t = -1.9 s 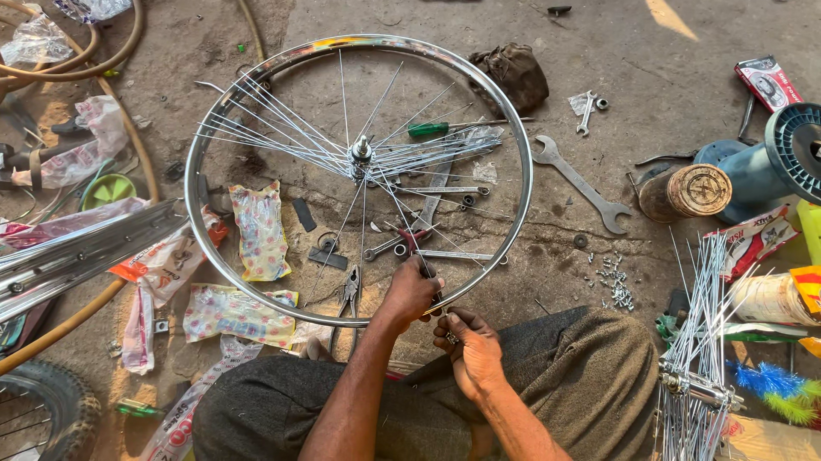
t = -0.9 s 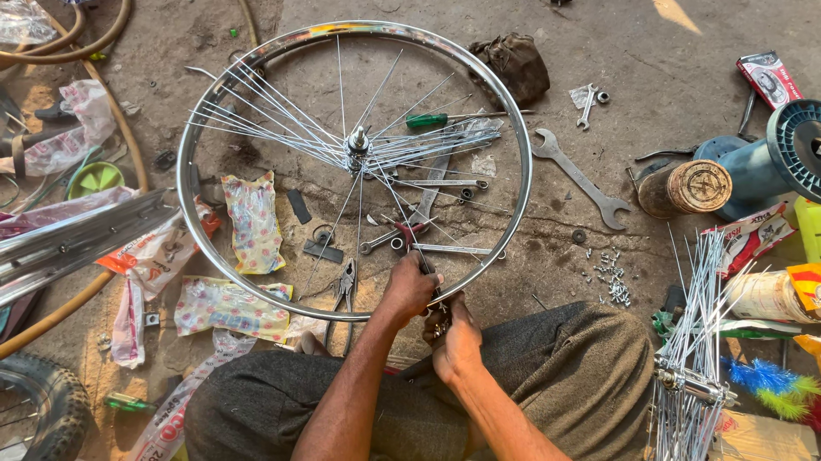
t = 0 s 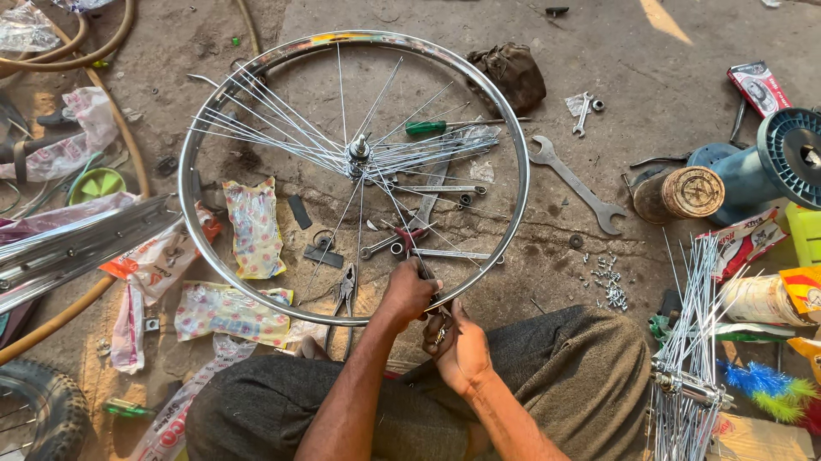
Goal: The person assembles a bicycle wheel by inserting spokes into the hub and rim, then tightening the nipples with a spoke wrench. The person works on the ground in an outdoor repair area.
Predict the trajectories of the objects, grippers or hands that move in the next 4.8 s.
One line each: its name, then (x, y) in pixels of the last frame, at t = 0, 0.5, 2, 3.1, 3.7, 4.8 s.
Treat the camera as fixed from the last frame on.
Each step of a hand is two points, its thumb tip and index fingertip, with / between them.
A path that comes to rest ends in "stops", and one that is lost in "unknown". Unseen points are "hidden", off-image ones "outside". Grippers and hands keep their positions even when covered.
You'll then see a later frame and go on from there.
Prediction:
handful of small metal spoke nipples: (441, 333) (442, 332) (475, 301) hidden hidden (457, 315)
left hand: (440, 283)/(429, 283) (441, 281)/(430, 283) (415, 303)/(410, 285) (436, 295)/(436, 285) (435, 296)/(436, 286) (429, 296)/(434, 286)
right hand: (456, 296)/(438, 305) (450, 307)/(442, 301) (486, 283)/(480, 276) (456, 300)/(454, 294) (454, 300)/(455, 293) (462, 294)/(463, 285)

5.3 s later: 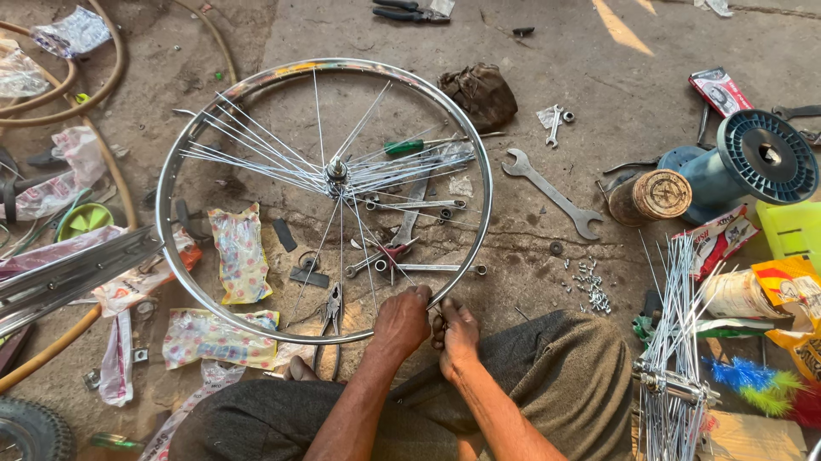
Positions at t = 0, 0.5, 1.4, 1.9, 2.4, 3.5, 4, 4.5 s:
chrome bicycle wheel with hub and spokes: (327, 196) (326, 196) (344, 204) (348, 209) (348, 216) (344, 217) stops
handful of small metal spoke nipples: hidden hidden (485, 294) (492, 294) (494, 306) (487, 311) stops
left hand: (419, 315)/(421, 303) (419, 319)/(423, 293) (383, 336)/(377, 337) (401, 291)/(383, 289) (352, 200)/(363, 198) (365, 214)/(362, 213) (361, 198)/(357, 205) (351, 192)/(360, 193)
right hand: (444, 303)/(440, 304) (441, 310)/(439, 296) (488, 275)/(490, 268) (502, 277)/(501, 275) (503, 286)/(502, 284) (493, 289)/(494, 290) stops

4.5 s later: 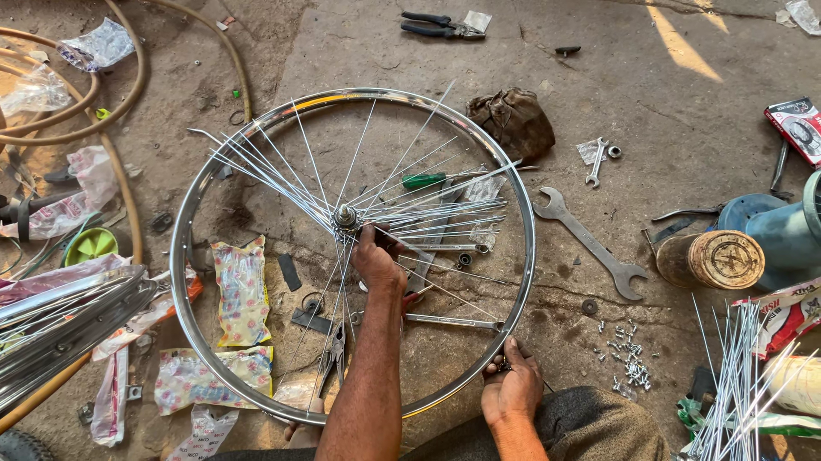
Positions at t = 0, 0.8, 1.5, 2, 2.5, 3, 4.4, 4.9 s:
chrome bicycle wheel with hub and spokes: (351, 250) (350, 240) (353, 235) stops
handful of small metal spoke nipples: (502, 366) (494, 361) hidden hidden hidden hidden hidden (454, 391)
left hand: (366, 223)/(376, 224) (429, 365)/(426, 380) (434, 356)/(431, 368) (442, 344)/(438, 355) stops
right hand: (514, 341)/(512, 339) (503, 335)/(501, 335) (459, 392)/(460, 386) (450, 369)/(449, 364) (455, 368)/(455, 361) (457, 367)/(458, 359) (460, 374)/(464, 356) (474, 358)/(456, 364)

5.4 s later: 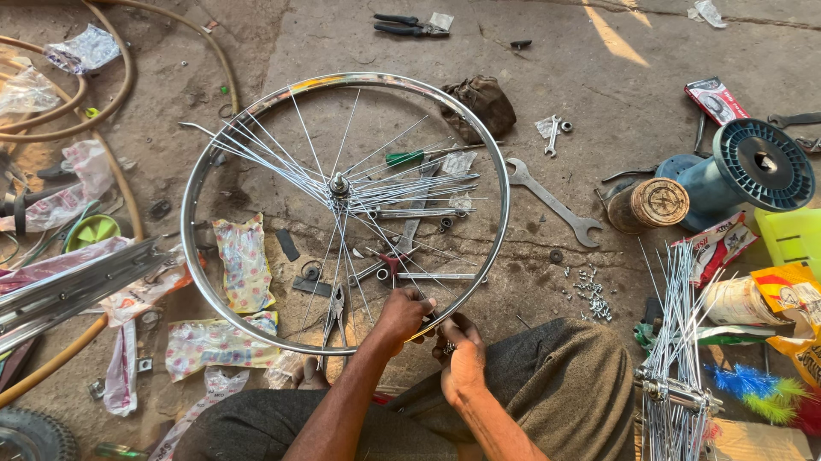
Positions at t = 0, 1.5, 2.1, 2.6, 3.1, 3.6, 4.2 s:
chrome bicycle wheel with hub and spokes: (344, 209) (329, 227) (330, 227) (328, 225) (318, 219) stops
handful of small metal spoke nipples: (449, 347) (477, 310) (475, 309) hidden hidden hidden hidden
left hand: (433, 300)/(430, 312) (376, 316)/(363, 301) (418, 296)/(405, 285) (423, 305)/(419, 301) (424, 302)/(418, 305) (420, 302)/(410, 298) (417, 297)/(413, 299)
right hand: (448, 325)/(448, 315) (486, 300)/(483, 289) (486, 296)/(478, 291) (458, 307)/(460, 307) (447, 299)/(448, 301) (431, 311)/(425, 305) (425, 317)/(424, 311)

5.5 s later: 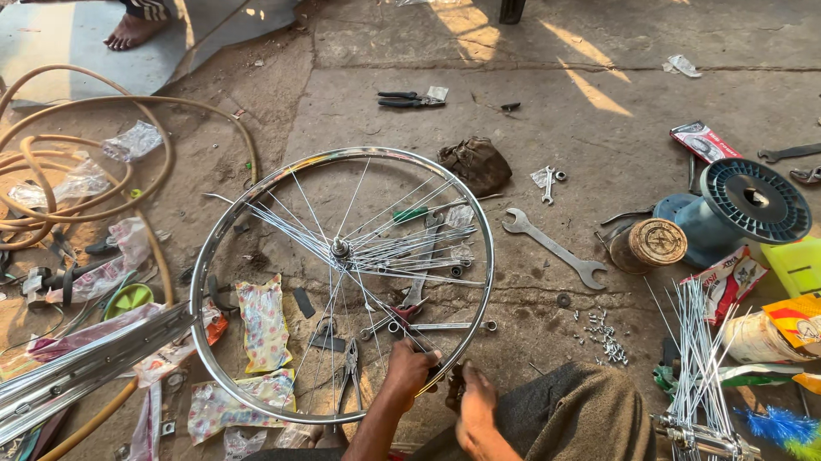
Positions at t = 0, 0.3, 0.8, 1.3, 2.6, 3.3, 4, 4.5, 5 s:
left hand: (436, 353)/(432, 353) (438, 350)/(432, 354) (438, 351)/(433, 353) (438, 350)/(435, 352) (441, 350)/(434, 352) (388, 343)/(369, 342) (365, 253)/(359, 256) (357, 253)/(360, 257) (348, 255)/(356, 258)
right hand: (468, 362)/(454, 371) (475, 360)/(466, 362) (494, 354)/(490, 356) (451, 379)/(456, 372) (461, 366)/(447, 365) (508, 341)/(502, 335) (503, 345)/(498, 336) stops

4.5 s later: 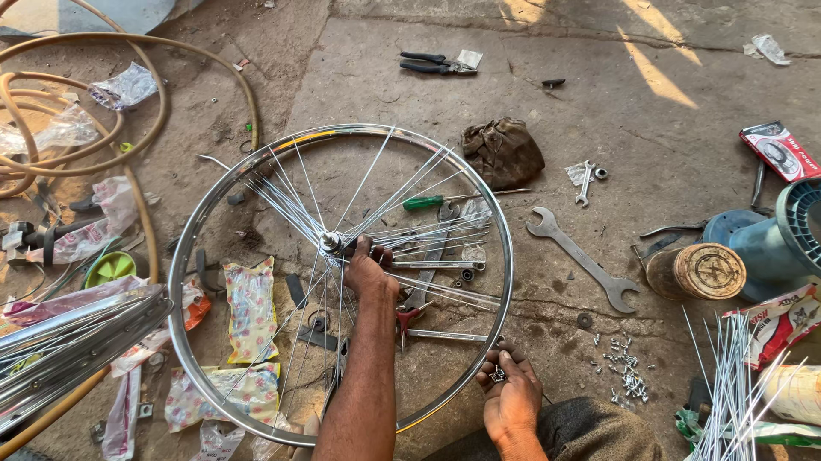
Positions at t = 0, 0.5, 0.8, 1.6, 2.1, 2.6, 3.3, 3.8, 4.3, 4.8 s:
left hand: (361, 237)/(364, 241) (351, 238)/(359, 242) (390, 281)/(390, 275) (440, 352)/(442, 364) (442, 361)/(440, 359) (450, 363)/(443, 358) (454, 361)/(449, 357) (454, 359)/(446, 357) (443, 352)/(442, 351) (456, 363)/(450, 367)
right hand: (507, 355)/(501, 345) (508, 356)/(503, 347) (502, 359)/(501, 349) (462, 370)/(458, 366) (455, 385)/(456, 377) (461, 387)/(468, 381) (461, 384)/(471, 381) (462, 383)/(465, 381) (459, 386)/(462, 380) (460, 377)/(459, 374)

